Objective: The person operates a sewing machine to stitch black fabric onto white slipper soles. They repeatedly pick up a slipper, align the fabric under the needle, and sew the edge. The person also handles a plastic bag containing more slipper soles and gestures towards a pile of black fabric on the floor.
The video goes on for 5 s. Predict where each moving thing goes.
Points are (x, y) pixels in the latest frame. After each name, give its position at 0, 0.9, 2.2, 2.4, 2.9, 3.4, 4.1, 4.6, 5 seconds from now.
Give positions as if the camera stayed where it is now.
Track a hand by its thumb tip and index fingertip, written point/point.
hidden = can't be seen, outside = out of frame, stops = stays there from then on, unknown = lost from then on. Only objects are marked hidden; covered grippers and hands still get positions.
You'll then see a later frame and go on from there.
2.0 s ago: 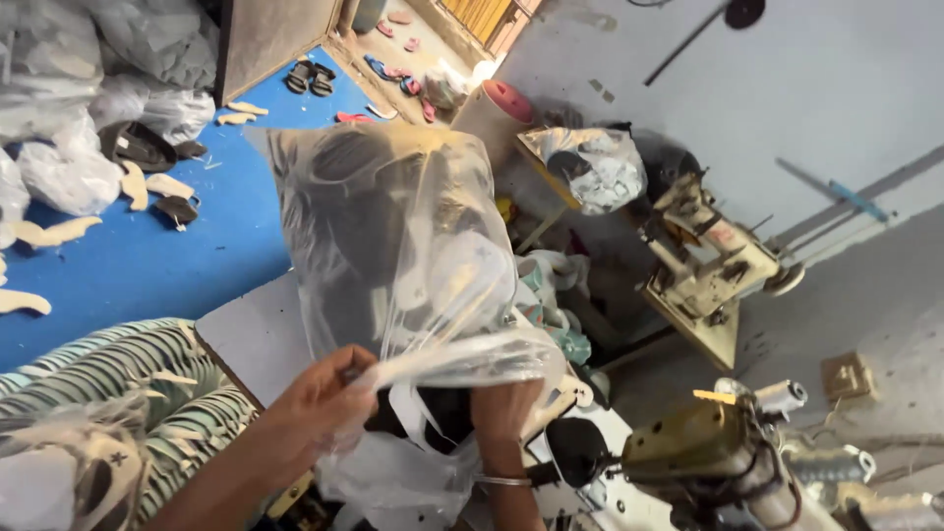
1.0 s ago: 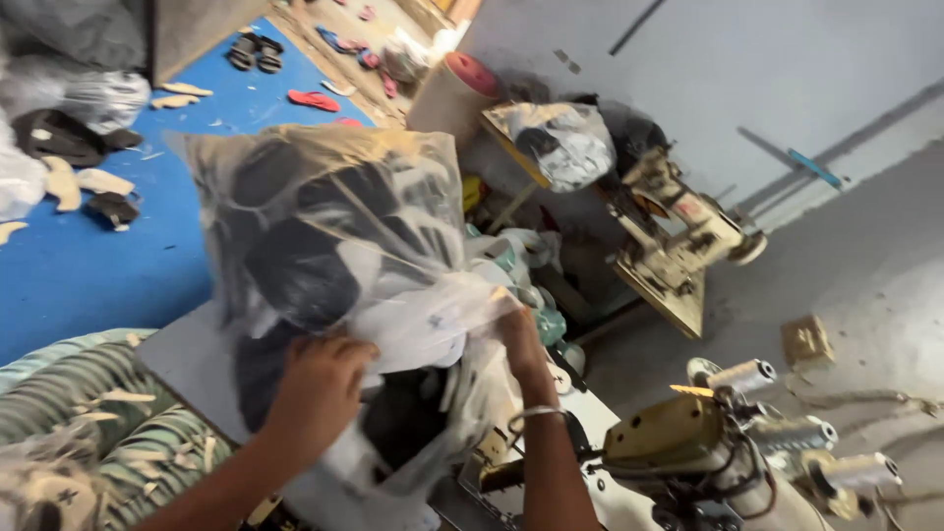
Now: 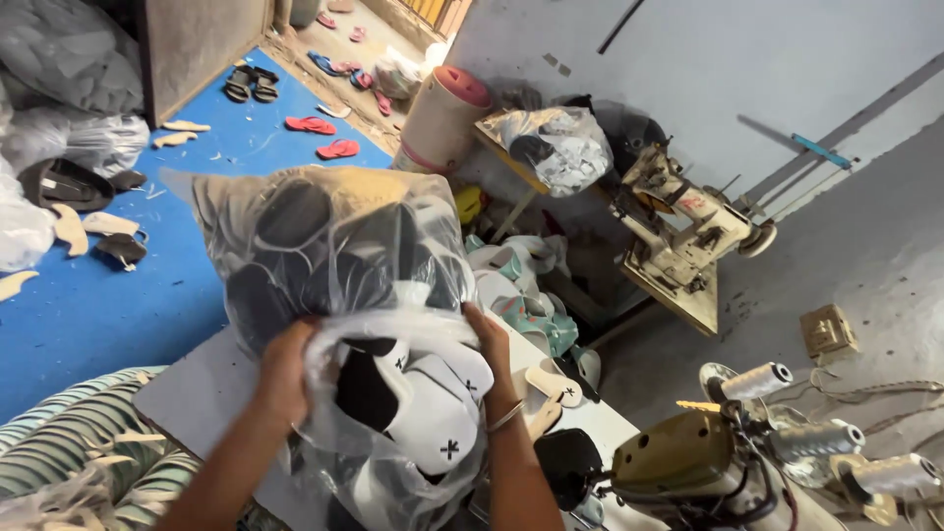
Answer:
clear plastic bag of fabric pieces: (354, 324) (342, 307) (377, 346) stops
left hand: (307, 328)/(322, 326) (298, 447)/(321, 443) outside outside outside outside outside outside outside
right hand: (471, 308)/(458, 319) (459, 436)/(450, 435) outside outside outside outside outside outside outside

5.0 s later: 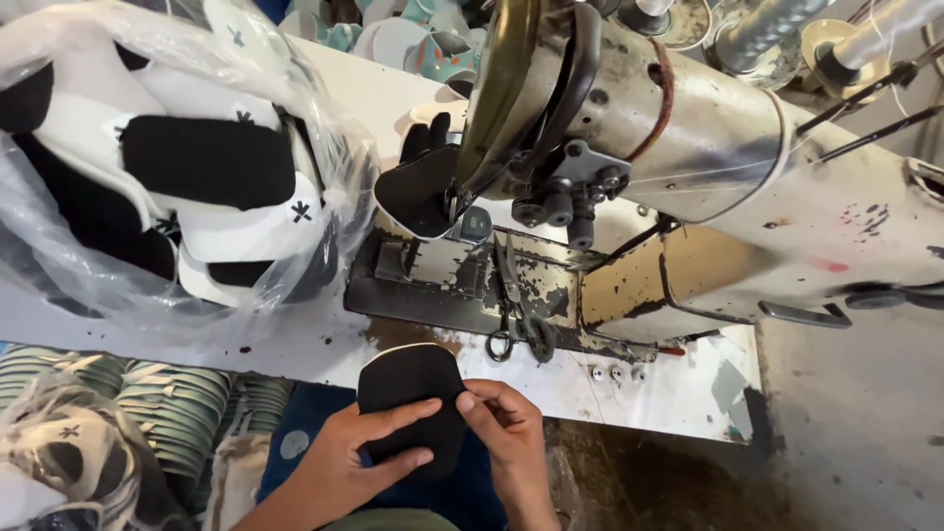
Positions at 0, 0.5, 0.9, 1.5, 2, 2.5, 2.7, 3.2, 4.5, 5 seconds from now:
black and white fabric piece: (411, 409) (420, 306) (409, 256) (412, 232) (416, 205) (404, 191) (398, 204) (384, 220) (417, 195) (415, 178)
black and white fabric piece: (207, 162) (207, 162) (207, 162) (207, 162) (207, 162) (207, 162) (207, 162) (207, 162) (207, 162) (238, 173)
left hand: (421, 460)/(432, 404) (452, 351)/(440, 295) (423, 299)/(425, 240) (413, 275)/(430, 214) (420, 245)/(439, 172) (423, 227)/(413, 154) (408, 244)/(385, 185) (360, 252)/(349, 216) (423, 243)/(426, 224) (290, 203)/(265, 120)
right hand: (465, 401)/(460, 388) (460, 283)/(470, 279) (446, 273)/(473, 272) (444, 286)/(466, 290) (450, 267)/(471, 273) (454, 251)/(470, 268) (452, 258)/(474, 273) (462, 246)/(477, 272) (716, 330)/(754, 341) unknown

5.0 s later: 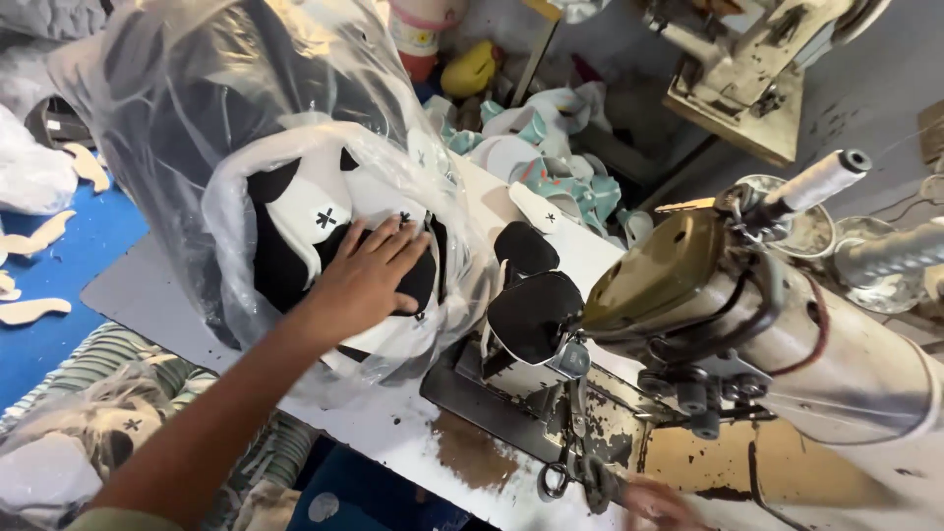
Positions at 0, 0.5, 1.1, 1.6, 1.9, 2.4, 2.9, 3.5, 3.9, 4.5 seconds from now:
black and white fabric piece: (391, 268) (480, 438) (495, 519) (491, 502) (492, 498) (498, 504) (520, 516) (542, 404) (541, 353) (545, 330)
left hand: (417, 298)/(421, 228) (458, 393)/(448, 359) (471, 478)/(475, 447) (473, 510)/(480, 468) (478, 530)/(482, 465) outside/(488, 500) outside/(510, 504) (526, 483)/(530, 415) (515, 426)/(530, 359) (511, 390)/(541, 334)

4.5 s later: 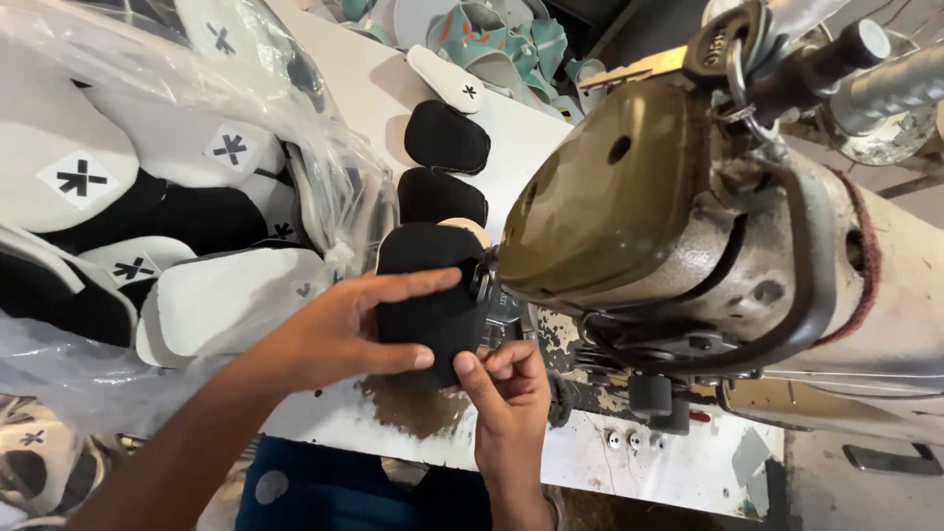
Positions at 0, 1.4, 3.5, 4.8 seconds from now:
black and white fabric piece: (431, 305) (409, 326) (441, 216) (441, 216)
black and white fabric piece: (56, 155) (56, 155) (215, 264) (411, 454)
left hand: (425, 363)/(456, 277) (414, 378)/(405, 344) (165, 301)/(125, 234) (418, 511)/(428, 455)
right hand: (466, 361)/(493, 365) (477, 331)/(506, 344) unknown

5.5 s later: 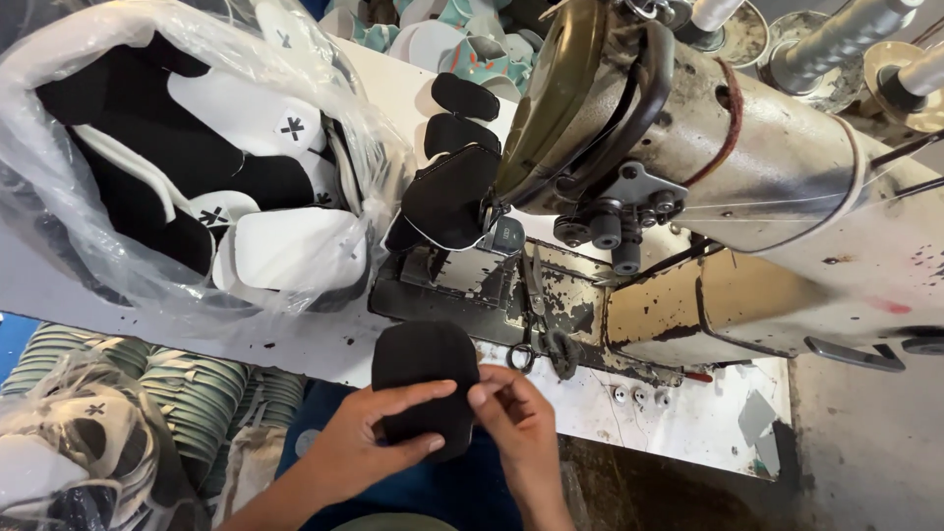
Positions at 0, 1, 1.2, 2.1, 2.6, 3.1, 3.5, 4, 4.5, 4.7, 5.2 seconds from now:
black and white fabric piece: (425, 389) (447, 269) (446, 263) (421, 219) (416, 228) (422, 268) (433, 247) (446, 206) stops
black and white fabric piece: (301, 249) (301, 249) (301, 249) (301, 249) (301, 249) (301, 249) (301, 249) (301, 249) (283, 268) (292, 278) (411, 363)
left hand: (433, 445)/(449, 391) (455, 319)/(467, 255) (452, 313)/(466, 250) (454, 271)/(450, 212) (409, 257)/(401, 230) (443, 317)/(442, 292) (456, 293)/(453, 265) (458, 240)/(462, 221) (272, 252)/(243, 200) (263, 280)/(263, 233) (392, 460)/(404, 442)
right hand: (471, 399)/(470, 378) (480, 310)/(509, 307) (477, 315)/(503, 316) (486, 271)/(505, 292) (485, 269)/(509, 291) (482, 282)/(508, 295) (499, 300)/(520, 309) (739, 365)/(787, 383) unknown

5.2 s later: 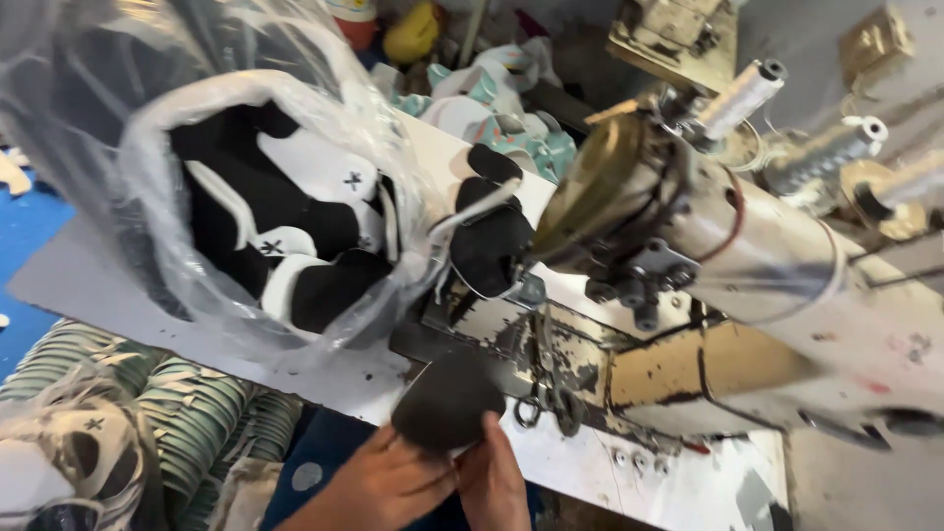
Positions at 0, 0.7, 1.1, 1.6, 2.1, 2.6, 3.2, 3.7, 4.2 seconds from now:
black and white fabric piece: (447, 401) (430, 428) (438, 435) (467, 376) (462, 335) (480, 308) (441, 308) (444, 325) (464, 322)
left hand: (433, 487)/(448, 469) (444, 440)/(454, 400) (458, 470)/(472, 431) (513, 403)/(499, 343) (492, 362)/(496, 307) (491, 325)/(513, 280) (483, 340)/(475, 296) (455, 344)/(450, 317) (484, 355)/(481, 326)
right hand: (490, 420)/(454, 396) (461, 474)/(451, 457) (488, 450)/(490, 432) (516, 345)/(531, 350) (505, 358)/(530, 361) (507, 349)/(527, 362) (507, 338)/(529, 354) (521, 331)/(538, 354) (509, 348)/(531, 358)

